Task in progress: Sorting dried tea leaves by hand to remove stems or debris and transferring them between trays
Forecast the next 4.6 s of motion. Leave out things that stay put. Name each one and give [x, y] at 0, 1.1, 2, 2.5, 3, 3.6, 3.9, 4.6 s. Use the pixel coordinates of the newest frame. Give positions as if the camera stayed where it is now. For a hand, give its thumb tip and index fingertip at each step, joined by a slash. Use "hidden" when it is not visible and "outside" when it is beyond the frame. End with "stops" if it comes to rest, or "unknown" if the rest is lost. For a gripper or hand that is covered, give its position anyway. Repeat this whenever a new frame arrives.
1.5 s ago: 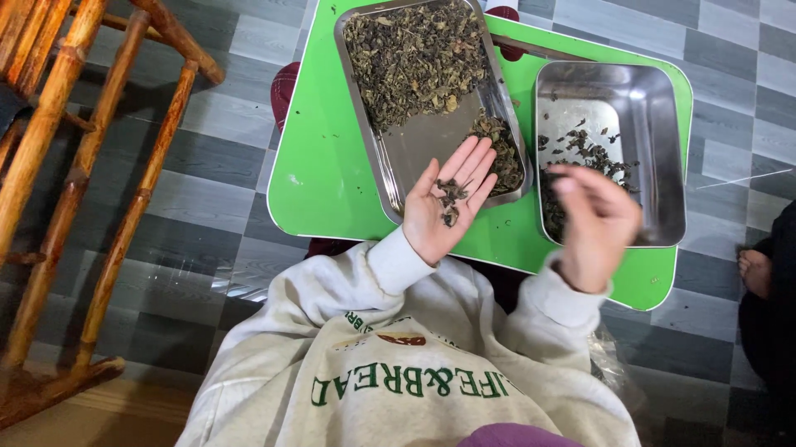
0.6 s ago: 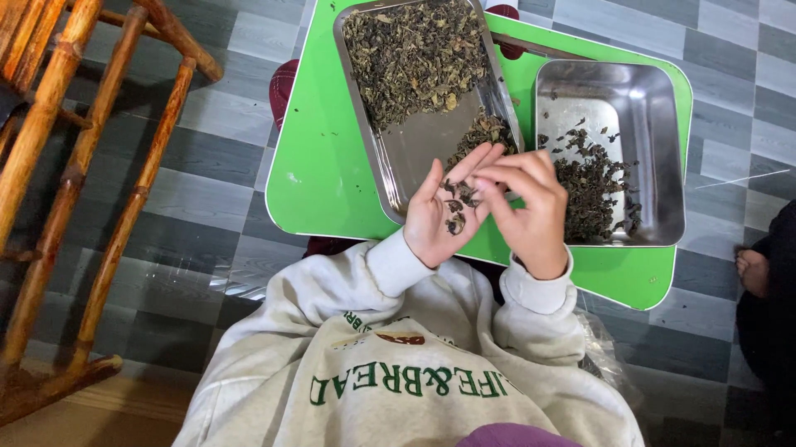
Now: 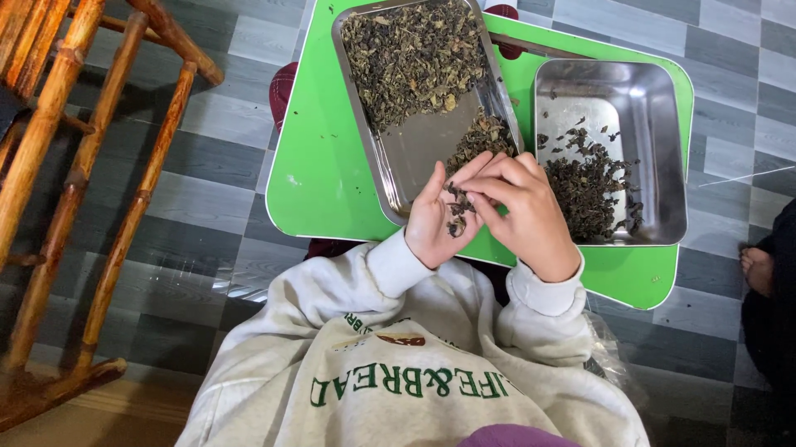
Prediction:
left hand: [438, 161]/[489, 153] [440, 159]/[488, 148] [446, 162]/[500, 158] [451, 171]/[495, 178] [454, 176]/[482, 197] [454, 166]/[503, 168] [451, 159]/[505, 160] [437, 159]/[490, 150]
right hand: [471, 194]/[465, 189] [468, 209]/[469, 198] [488, 215]/[493, 190] [467, 221]/[459, 195] [462, 219]/[458, 207] [474, 206]/[470, 201] [587, 189]/[592, 186] [451, 231]/[448, 219]

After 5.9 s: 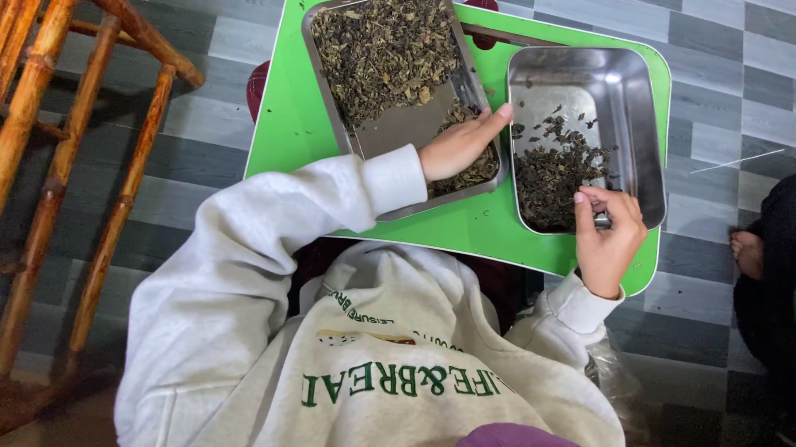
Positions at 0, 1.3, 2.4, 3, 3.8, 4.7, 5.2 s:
small handful of dried tea leaves: hidden hidden hidden [388, 19] [363, 31] [363, 31] [403, 124]
left hand: [504, 110]/[512, 105] [404, 59]/[410, 40] [398, 26]/[398, 19] [395, 5]/[403, 5] outside/[360, 8] outside [379, 80]/[422, 54]
right hand: [581, 193]/[582, 193] [585, 197]/[583, 195] [593, 201]/[591, 200] [593, 207]/[588, 208] [572, 218]/[570, 219] [578, 215]/[572, 220] [500, 203]/[499, 195]

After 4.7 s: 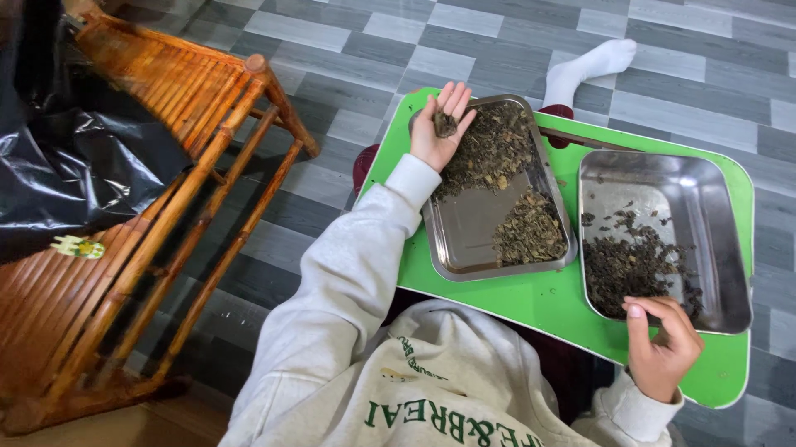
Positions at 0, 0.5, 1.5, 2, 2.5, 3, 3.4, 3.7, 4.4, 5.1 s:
small handful of dried tea leaves: [444, 123] [468, 196] [496, 256] [486, 263] [480, 259] [474, 263] [480, 268] [484, 271] [478, 270] [484, 274]
left hand: [431, 95]/[453, 82] [452, 160]/[491, 143] [483, 219]/[528, 212] [480, 226]/[518, 216] [476, 224]/[510, 214] [468, 228]/[503, 218] [468, 230]/[513, 220] [470, 232]/[515, 222] stops
right hand: [634, 300]/[629, 303] [550, 273]/[550, 265] [507, 268]/[509, 260] [622, 270]/[625, 273] [598, 377]/[554, 382] outside [485, 277]/[488, 254] [490, 274]/[489, 253] [504, 262]/[501, 251] [499, 270]/[505, 259]

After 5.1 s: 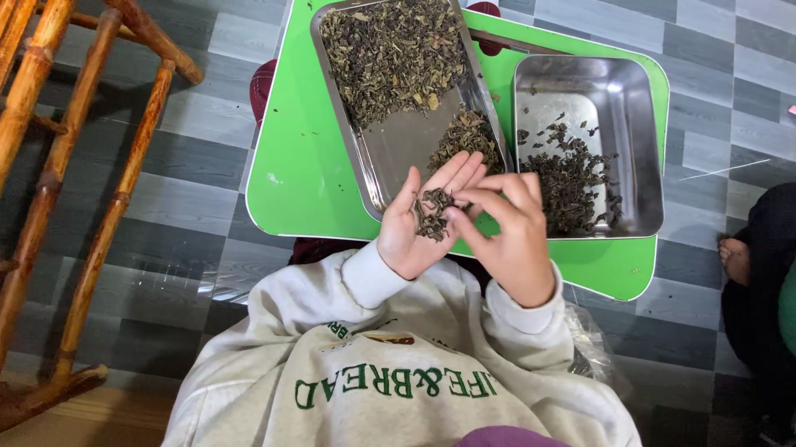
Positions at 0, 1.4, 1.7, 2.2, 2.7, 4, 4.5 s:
small handful of dried tea leaves: [433, 214] [434, 211] [437, 212] [435, 215] [440, 218] [412, 180] [379, 170]
left hand: [413, 168]/[466, 152] [421, 169]/[471, 154] [424, 169]/[475, 153] [434, 183]/[469, 163] [434, 174]/[479, 172] [411, 148]/[448, 135] [375, 137]/[402, 118]
right hand: [450, 209]/[456, 195] [444, 228]/[441, 221] [513, 202]/[512, 202] outside [465, 200]/[462, 191] [553, 187]/[552, 184] [344, 111]/[289, 16]

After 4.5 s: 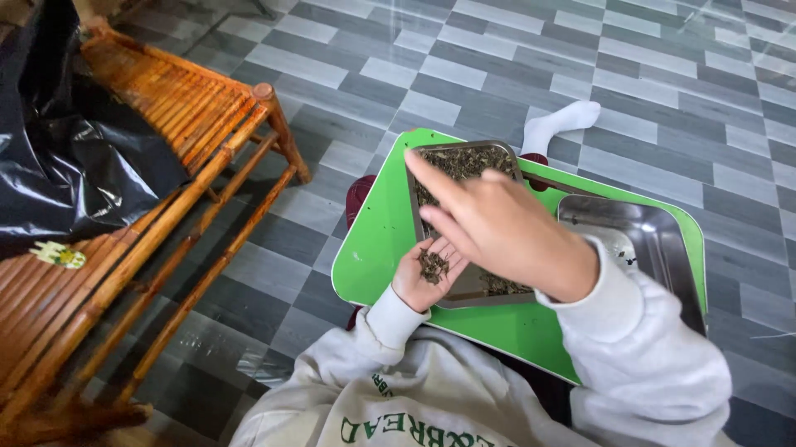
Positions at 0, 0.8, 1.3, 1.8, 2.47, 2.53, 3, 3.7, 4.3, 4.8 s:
small handful of dried tea leaves: [432, 266] [452, 259] [445, 261] [457, 267] [460, 262] [466, 264] [476, 268] [470, 273] [471, 280] [476, 282]
left hand: [433, 239]/[457, 228] [449, 227]/[484, 215] [450, 232]/[482, 217] [457, 240]/[485, 223] [457, 236]/[483, 219] [461, 235]/[488, 218] [478, 237]/[512, 220] [470, 247]/[503, 229] [468, 249]/[499, 232] [465, 246]/[506, 236]
right hand: [423, 211]/[403, 156] [458, 285]/[450, 272] [444, 277]/[445, 266] [473, 274]/[470, 261] [547, 293]/[556, 274] [525, 289]/[528, 274] [504, 272]/[478, 274] [476, 287]/[474, 280] [482, 275]/[477, 276] [605, 297]/[616, 293]

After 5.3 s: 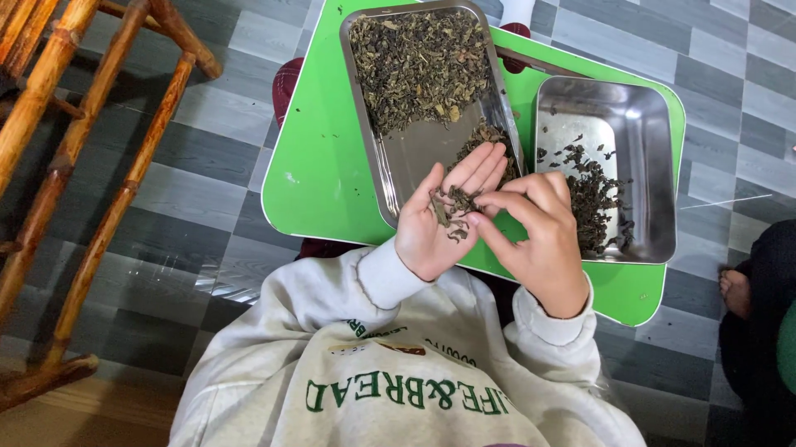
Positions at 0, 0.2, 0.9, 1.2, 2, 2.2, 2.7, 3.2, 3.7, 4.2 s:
small handful of dried tea leaves: [453, 209] [450, 210] [448, 214] [448, 214] [449, 216] [450, 218] [457, 221] stops
left hand: [439, 165]/[488, 144] [440, 168]/[487, 143] [437, 171]/[487, 147] [439, 174]/[487, 148] [444, 178]/[490, 156] [444, 179]/[491, 159] [462, 183]/[512, 171] stops
right hand: [471, 213]/[478, 202] [473, 207]/[474, 201] [472, 214]/[474, 209] [476, 209]/[476, 203] [475, 219]/[471, 212] [479, 217]/[474, 213] [582, 202]/[578, 193] [469, 222]/[465, 212] [494, 210]/[491, 194] [498, 216]/[484, 211]

